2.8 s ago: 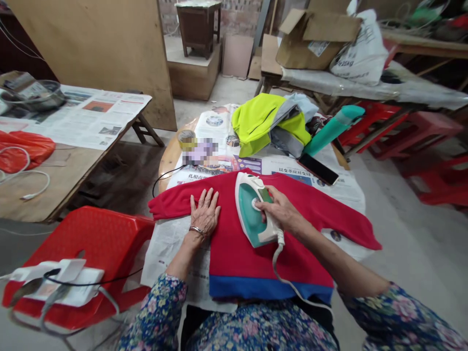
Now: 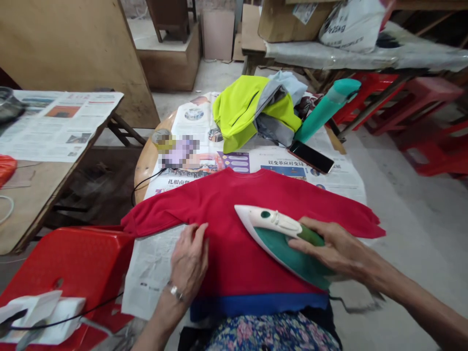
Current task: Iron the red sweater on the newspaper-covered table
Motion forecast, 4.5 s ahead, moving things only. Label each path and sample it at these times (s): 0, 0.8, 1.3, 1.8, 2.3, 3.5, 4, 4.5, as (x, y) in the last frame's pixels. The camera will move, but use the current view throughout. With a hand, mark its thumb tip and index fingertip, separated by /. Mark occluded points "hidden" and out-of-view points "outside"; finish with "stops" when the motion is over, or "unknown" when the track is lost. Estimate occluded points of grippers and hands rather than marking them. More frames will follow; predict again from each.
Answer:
green and white iron: (285, 243) (305, 206) (278, 194) (274, 233) (268, 281) (305, 225) (338, 236) (320, 237)
red sweater with blue hem: (256, 239) (249, 237) (249, 237) (249, 237) (249, 237) (249, 237) (255, 245) (267, 237)
left hand: (201, 239)/(207, 225) (234, 206)/(226, 188) (233, 206)/(223, 188) (227, 202)/(222, 187) (217, 199)/(223, 191) (208, 196)/(215, 185) (259, 197)/(263, 183) (276, 175)/(284, 173)
right hand: (281, 238)/(290, 241) (299, 193)/(299, 177) (273, 178)/(270, 167) unknown

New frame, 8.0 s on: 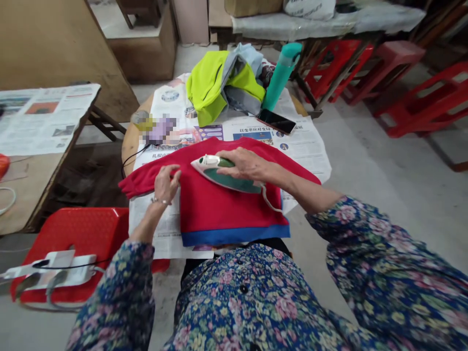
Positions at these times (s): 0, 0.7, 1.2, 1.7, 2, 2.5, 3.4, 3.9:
green and white iron: (227, 173) (224, 225) (270, 221) (266, 223) (265, 219) (292, 176) (325, 206) (315, 193)
red sweater with blue hem: (230, 189) (227, 185) (232, 188) (222, 179) (234, 182) (222, 187) (212, 187) (218, 183)
left hand: (179, 173)/(179, 169) (190, 150)/(187, 149) (250, 149)/(254, 146) (303, 152)/(309, 153) (297, 140)/(304, 129) (233, 168)/(240, 165) (313, 150)/(314, 150) (294, 137)/(299, 135)
right hand: (217, 172)/(214, 165) (221, 246)/(210, 233) (269, 243)/(254, 219) (260, 244)/(246, 219) (263, 238)/(253, 215) (288, 171)/(287, 156) (331, 198)/(326, 187) (320, 190)/(315, 175)

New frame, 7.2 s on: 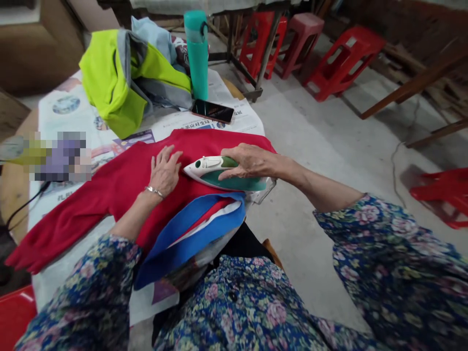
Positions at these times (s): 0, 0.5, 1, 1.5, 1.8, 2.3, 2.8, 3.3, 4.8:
green and white iron: (225, 173) (229, 175) (223, 218) (193, 192) (171, 189) (229, 209) (237, 192) (176, 243) (262, 158)
red sweater with blue hem: (183, 190) (175, 207) stops
left hand: (179, 164)/(183, 154) (220, 235)/(223, 215) (217, 240)/(217, 229) (219, 241)/(219, 229) (217, 240)/(216, 228) (211, 241)/(216, 234) (189, 263)/(189, 257) (126, 277)/(128, 257) (230, 227)/(230, 198)
right hand: (220, 179)/(225, 169) (228, 174)/(229, 172) (219, 218)/(229, 208) (177, 186)/(188, 181) (152, 186)/(165, 178) (220, 206)/(230, 197) (230, 193)/(240, 180) (166, 262)/(164, 243) (254, 141)/(256, 140)

